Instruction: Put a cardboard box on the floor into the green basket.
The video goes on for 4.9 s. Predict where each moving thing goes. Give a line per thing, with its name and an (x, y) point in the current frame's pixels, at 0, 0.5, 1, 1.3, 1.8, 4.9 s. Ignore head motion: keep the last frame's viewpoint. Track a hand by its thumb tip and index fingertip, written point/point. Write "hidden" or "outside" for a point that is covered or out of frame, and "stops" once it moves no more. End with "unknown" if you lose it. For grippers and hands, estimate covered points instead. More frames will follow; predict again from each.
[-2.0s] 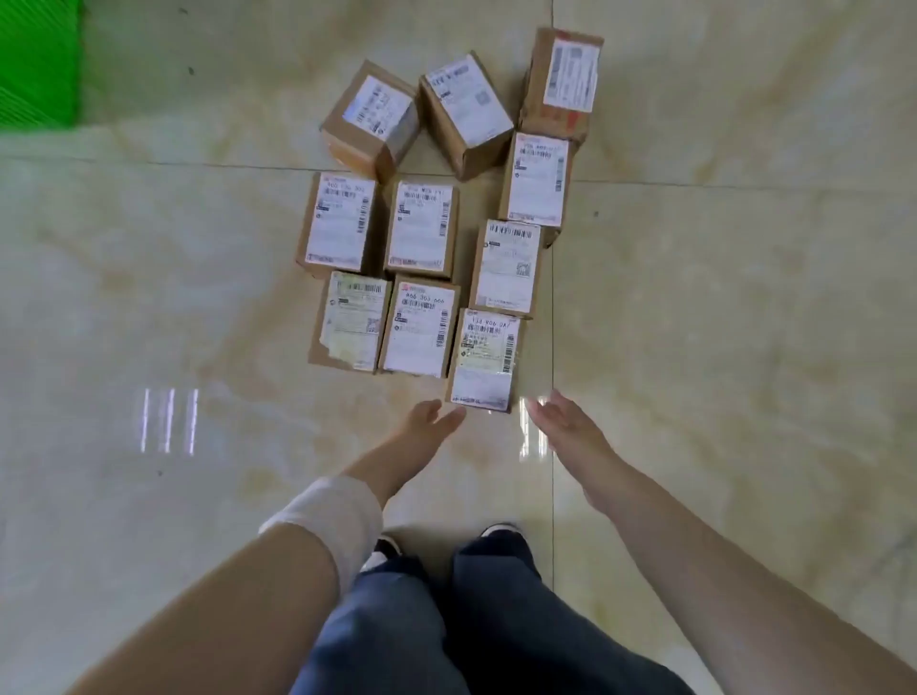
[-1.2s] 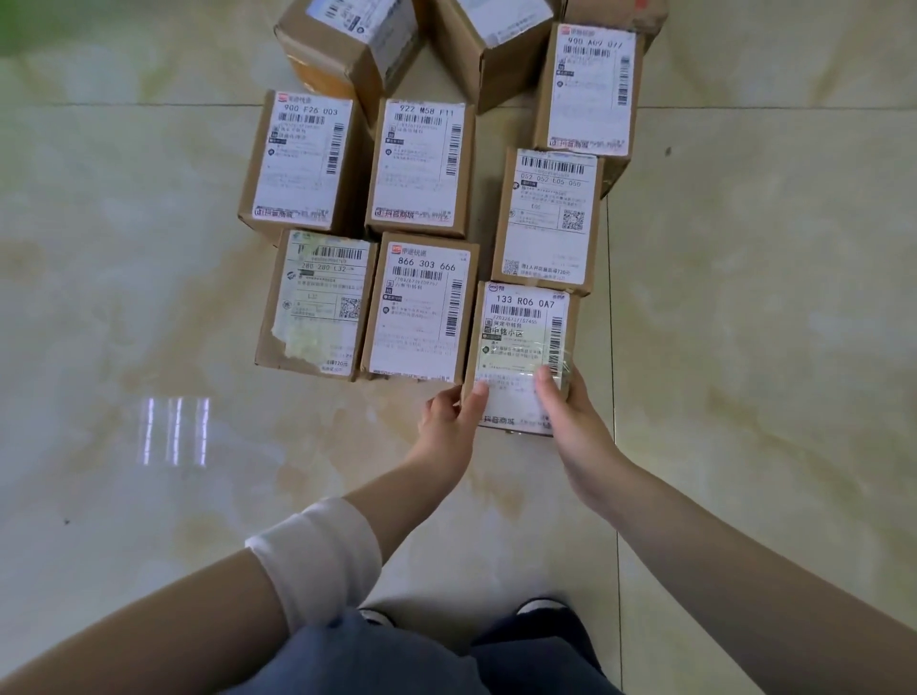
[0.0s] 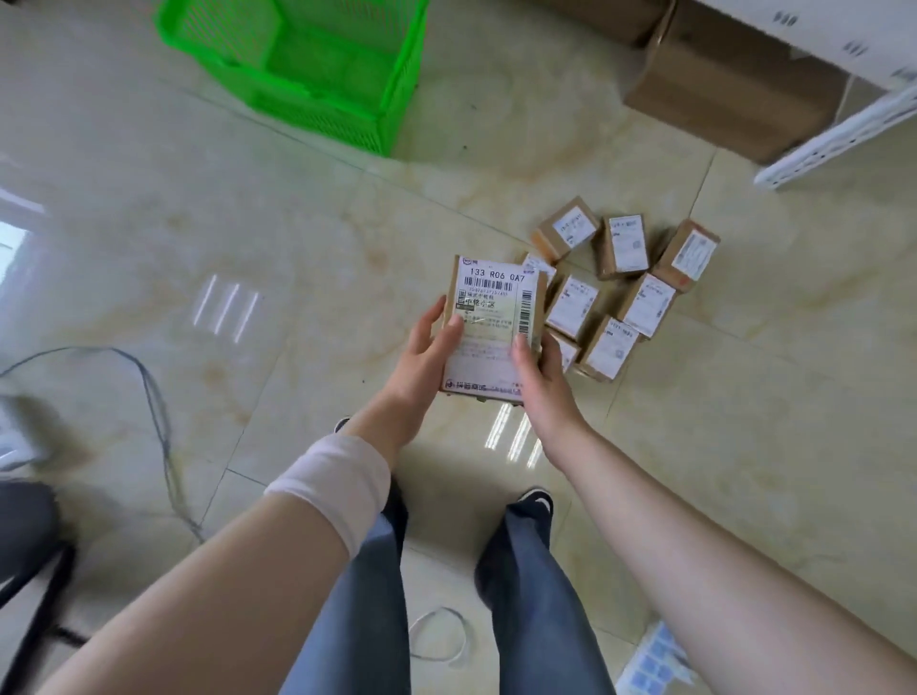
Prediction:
cardboard box with label 133 R06: (494, 328) (323, 147) outside outside outside (379, 46)
left hand: (470, 319)/(456, 303) (274, 117)/(293, 129) outside outside outside (342, 35)/(345, 56)
right hand: (513, 334)/(518, 319) (344, 150)/(365, 163) outside outside outside (390, 32)/(397, 56)

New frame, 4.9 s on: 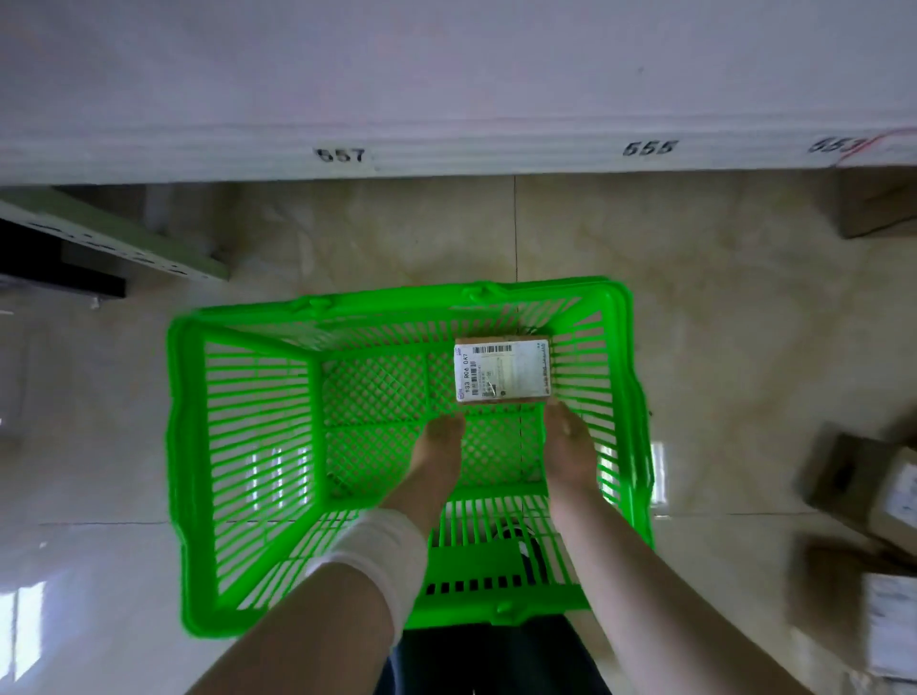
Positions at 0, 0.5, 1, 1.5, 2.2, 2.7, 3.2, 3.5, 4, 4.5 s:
left hand: (457, 415)/(457, 419) outside outside outside outside outside outside outside outside outside
right hand: (553, 396)/(552, 397) outside unknown

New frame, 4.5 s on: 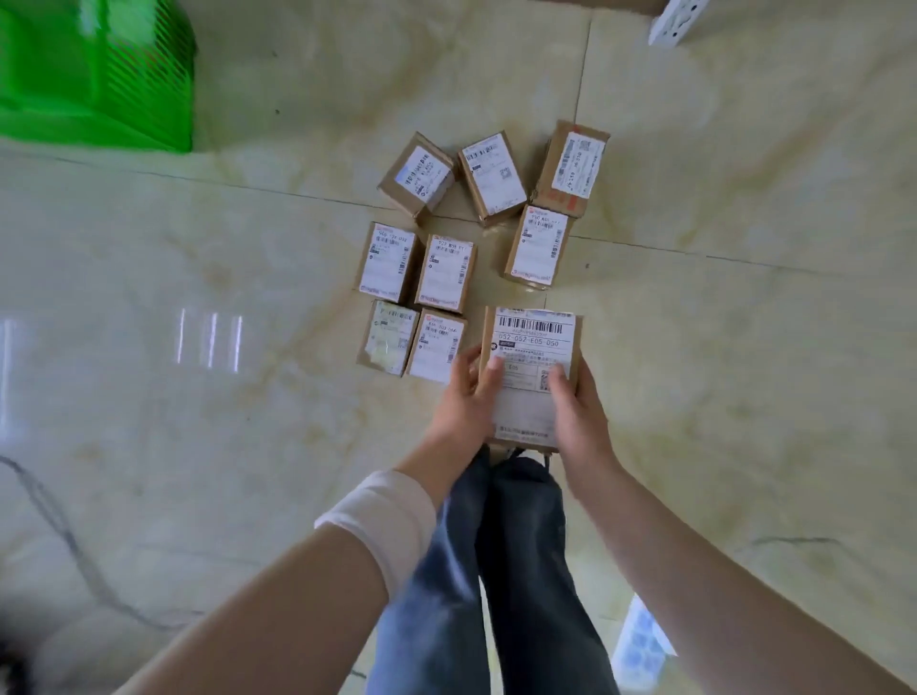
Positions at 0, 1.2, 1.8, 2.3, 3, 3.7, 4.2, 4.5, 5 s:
cardboard box with white QR code label: (529, 377) outside outside outside (121, 93) (129, 100) (123, 93) (119, 89) (90, 71)
left hand: (497, 354)/(489, 346) outside outside outside (95, 73)/(111, 78) (97, 54)/(109, 59) (95, 59)/(106, 62) (88, 55)/(96, 63) (50, 49)/(65, 57)
right hand: (552, 361)/(549, 340) outside outside outside (117, 66)/(138, 71) (140, 84)/(165, 115) (130, 69)/(136, 110) (135, 60)/(129, 94) (103, 13)/(108, 62)

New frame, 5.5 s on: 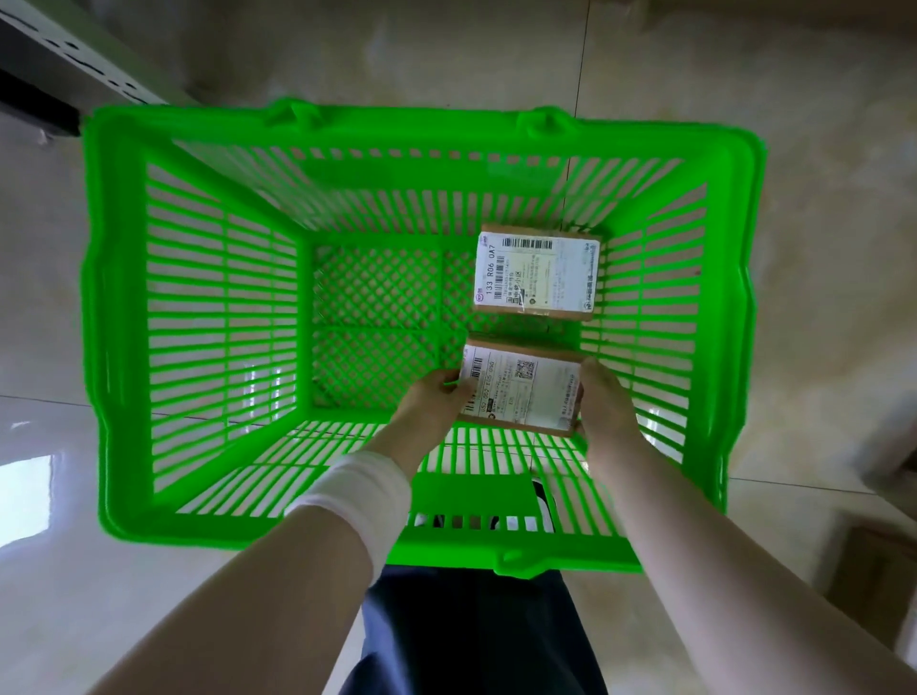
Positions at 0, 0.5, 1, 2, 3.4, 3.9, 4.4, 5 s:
left hand: (475, 381)/(465, 381) (487, 384)/(478, 390) (479, 421)/(449, 398) unknown
right hand: (588, 363)/(561, 374) (574, 348)/(566, 359) (628, 413)/(611, 406) unknown

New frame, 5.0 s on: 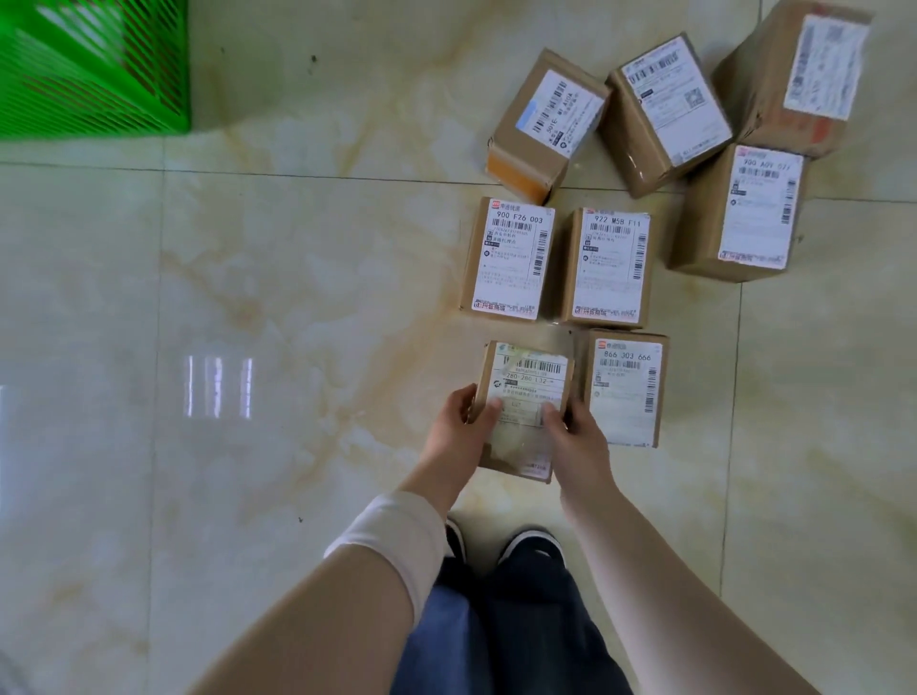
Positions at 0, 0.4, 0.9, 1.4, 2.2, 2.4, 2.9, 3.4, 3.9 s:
cardboard box with yellowish torn label: (523, 411) (443, 536) hidden hidden outside outside outside outside outside
left hand: (497, 396)/(480, 386) (375, 519)/(364, 500) unknown
right hand: (543, 405)/(543, 388) (495, 513)/(482, 462) unknown

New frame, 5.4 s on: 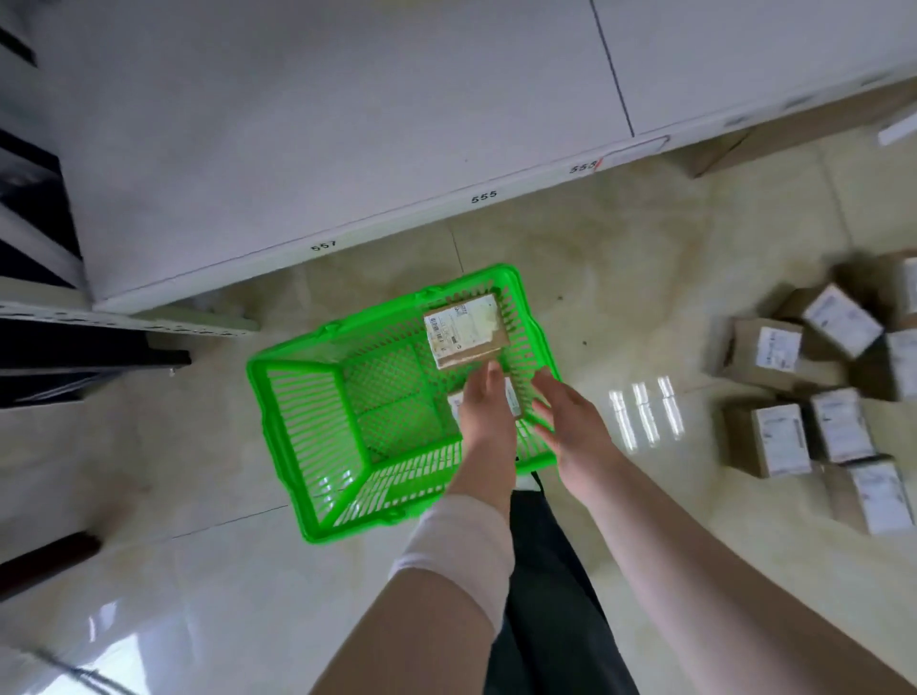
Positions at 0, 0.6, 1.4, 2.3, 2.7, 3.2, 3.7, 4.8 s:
cardboard box with label 866 303 666: (871, 496) (871, 496) (871, 496) (871, 496) (871, 496) (868, 491) (882, 499) outside
left hand: (496, 364)/(498, 363) (731, 545)/(705, 528) outside outside outside (847, 499)/(820, 483) (872, 503)/(844, 483) outside/(902, 675)
right hand: (535, 374)/(523, 383) outside/(820, 570) outside outside outside (898, 494)/(884, 473) (906, 498)/(878, 468) outside

